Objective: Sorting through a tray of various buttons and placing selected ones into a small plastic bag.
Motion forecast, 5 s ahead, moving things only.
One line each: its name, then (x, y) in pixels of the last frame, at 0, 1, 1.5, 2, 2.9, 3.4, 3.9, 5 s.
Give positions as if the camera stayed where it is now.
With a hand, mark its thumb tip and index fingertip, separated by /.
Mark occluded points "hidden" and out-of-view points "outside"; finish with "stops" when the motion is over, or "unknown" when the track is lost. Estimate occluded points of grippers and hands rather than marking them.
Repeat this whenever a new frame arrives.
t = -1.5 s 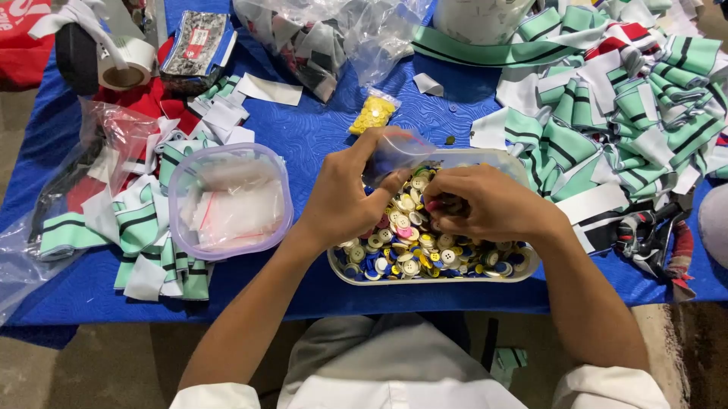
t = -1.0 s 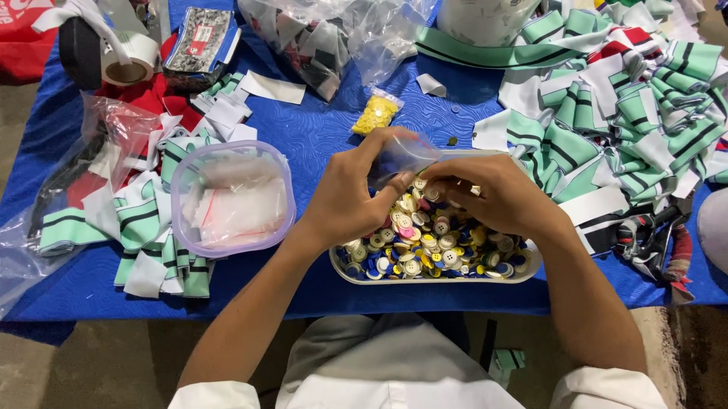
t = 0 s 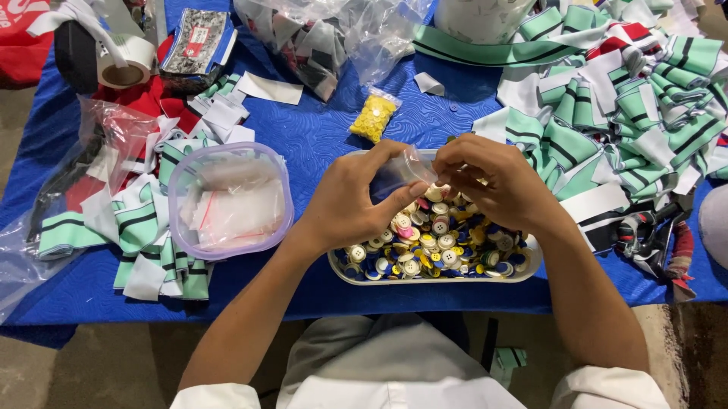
small clear zip bag with blue buttons: (403, 174) (408, 185) (407, 178) (405, 176) (402, 155) (400, 150) (401, 166) (411, 192)
left hand: (424, 189)/(417, 162) (427, 202)/(421, 170) (427, 195)/(420, 168) (423, 188)/(415, 173) (401, 181)/(411, 134) (407, 176)/(412, 135) (415, 192)/(415, 140) (424, 218)/(421, 179)
right hand: (451, 176)/(432, 169) (454, 167)/(439, 161) (439, 191)/(434, 190) (425, 212)/(423, 209) (442, 185)/(421, 182) (441, 197)/(422, 188) (438, 196)/(423, 193) (442, 189)/(436, 186)

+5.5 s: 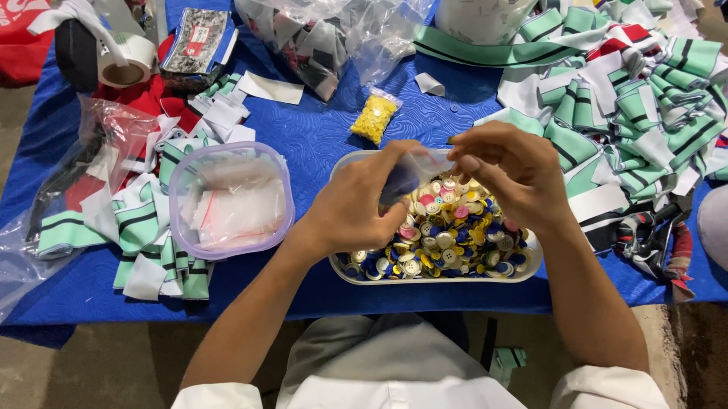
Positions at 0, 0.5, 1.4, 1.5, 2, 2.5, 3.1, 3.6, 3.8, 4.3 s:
small clear zip bag with blue buttons: (414, 170) (404, 147) (409, 147) (412, 150) (409, 167) (406, 152) (412, 166) (413, 157) (409, 149) (406, 156)
left hand: (404, 203)/(426, 150) (413, 180)/(407, 122) (420, 179)/(411, 149) (418, 189)/(415, 149) (412, 190)/(412, 151) (409, 181)/(408, 151) (407, 176)/(418, 147) (419, 187)/(418, 162) (418, 180)/(414, 157) (414, 177)/(415, 149)
right hand: (463, 163)/(454, 143) (441, 179)/(425, 162) (429, 223)/(413, 206) (434, 211)/(416, 201) (440, 193)/(424, 187) (445, 188)/(422, 175) (455, 189)/(427, 176) (450, 187)/(426, 176) (449, 185)/(427, 183) (446, 188)/(424, 170)

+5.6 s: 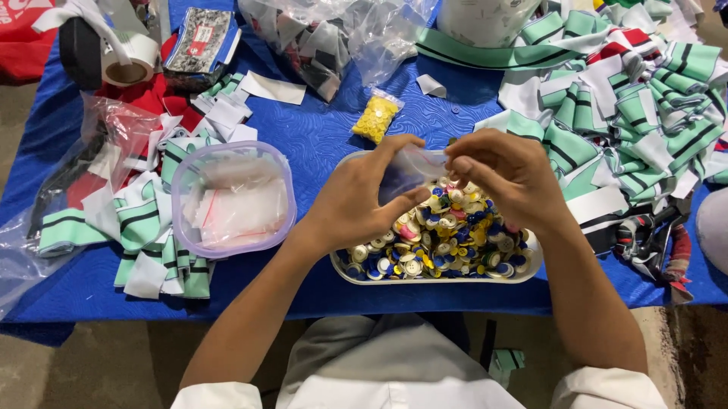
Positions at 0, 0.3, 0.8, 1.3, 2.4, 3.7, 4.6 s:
small clear zip bag with blue buttons: (409, 170) (403, 157) (399, 157) (406, 167) stops
left hand: (424, 197)/(424, 145) (414, 183)/(413, 146) (417, 182)/(417, 148) (423, 184)/(414, 172) (426, 181)/(412, 152) stops
right hand: (459, 165)/(446, 153) (447, 172)/(433, 166) (440, 185)/(426, 177) (441, 189)/(424, 178) (449, 181)/(421, 166) (462, 172)/(427, 165) (459, 172)/(437, 170)

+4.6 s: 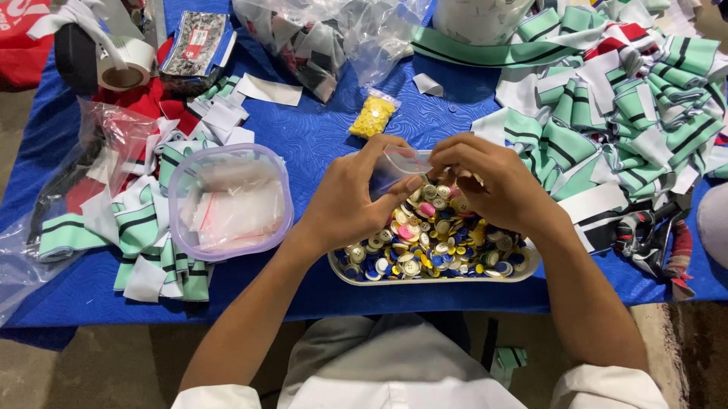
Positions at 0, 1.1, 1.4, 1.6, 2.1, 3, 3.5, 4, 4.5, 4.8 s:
small clear zip bag with blue buttons: (397, 169) (400, 171) (408, 162) (409, 162) (401, 160) (397, 161) (398, 160) (397, 171) (403, 177) (408, 184)
left hand: (423, 182)/(413, 155) (424, 190)/(416, 159) (420, 188)/(416, 142) (419, 192)/(414, 162) (417, 187)/(410, 151) (408, 177)/(410, 137) (409, 179)/(410, 138) (421, 186)/(413, 164) (420, 191)/(414, 172) (423, 200)/(420, 177)
right hand: (456, 172)/(433, 170) (443, 191)/(423, 184) (429, 206)/(414, 191) (426, 216)/(413, 201) (430, 215)/(414, 199) (442, 189)/(419, 175) (437, 199)/(421, 180) (434, 196)/(424, 190) (446, 180)/(434, 171) (448, 179)/(441, 174)

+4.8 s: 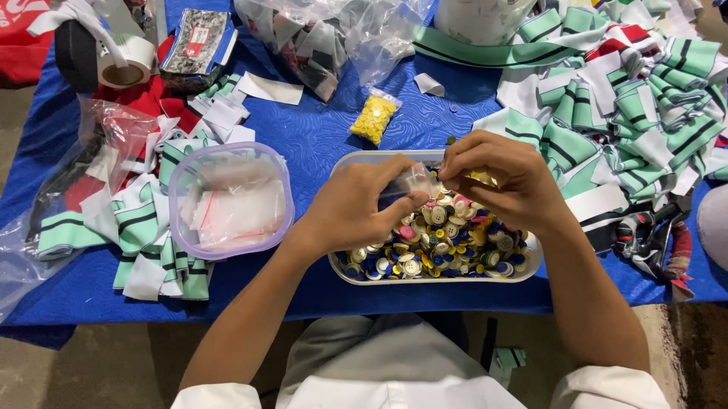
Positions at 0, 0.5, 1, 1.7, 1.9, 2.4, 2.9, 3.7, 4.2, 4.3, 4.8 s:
small clear zip bag with blue buttons: (409, 184) (405, 181) (408, 157) (407, 166) (408, 166) (403, 168) stops
left hand: (424, 199)/(421, 177) (421, 194)/(418, 170) (416, 185)/(417, 144) (415, 186)/(414, 165) (416, 183)/(419, 154) (420, 185)/(420, 156) (421, 183)/(411, 153) (421, 180)/(414, 159) stops
right hand: (450, 179)/(442, 174) (455, 163)/(442, 156) (435, 187)/(421, 178) (434, 188)/(417, 179) (434, 191)/(419, 179) (437, 196)/(420, 186) (437, 196)/(427, 189) (429, 229)/(414, 205) (452, 181)/(431, 175) (452, 180)/(429, 174) (445, 198)/(423, 181)

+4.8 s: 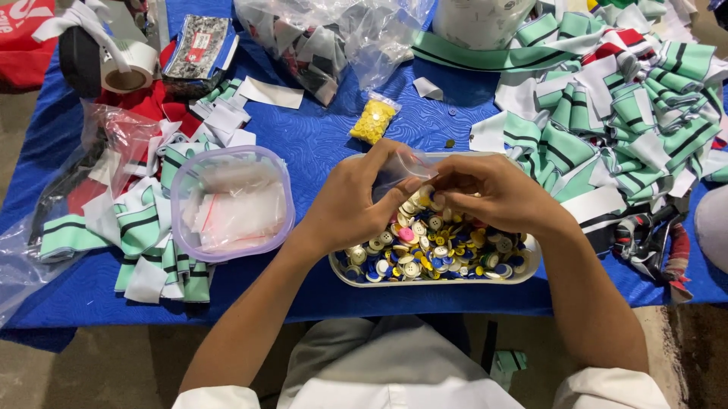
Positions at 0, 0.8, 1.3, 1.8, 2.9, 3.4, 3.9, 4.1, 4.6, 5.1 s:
small clear zip bag with blue buttons: (402, 173) (401, 172) (405, 173) (411, 186) (415, 179) (417, 182) stops
left hand: (420, 183)/(415, 163) (419, 185)/(414, 165) (419, 188)/(414, 168) (425, 201)/(418, 177) (421, 213)/(420, 170) (427, 216)/(425, 175) (415, 207)/(419, 180) (417, 207)/(419, 175) (409, 199)/(408, 187) (425, 214)/(427, 180)
right hand: (444, 200)/(422, 184) (443, 190)/(431, 181) (445, 188)/(430, 182) (449, 183)/(440, 176) (454, 174)/(444, 170) (447, 180)/(440, 174) (447, 177)/(441, 172) (448, 176)/(441, 171) (447, 179)/(437, 172) (440, 184)/(433, 178)

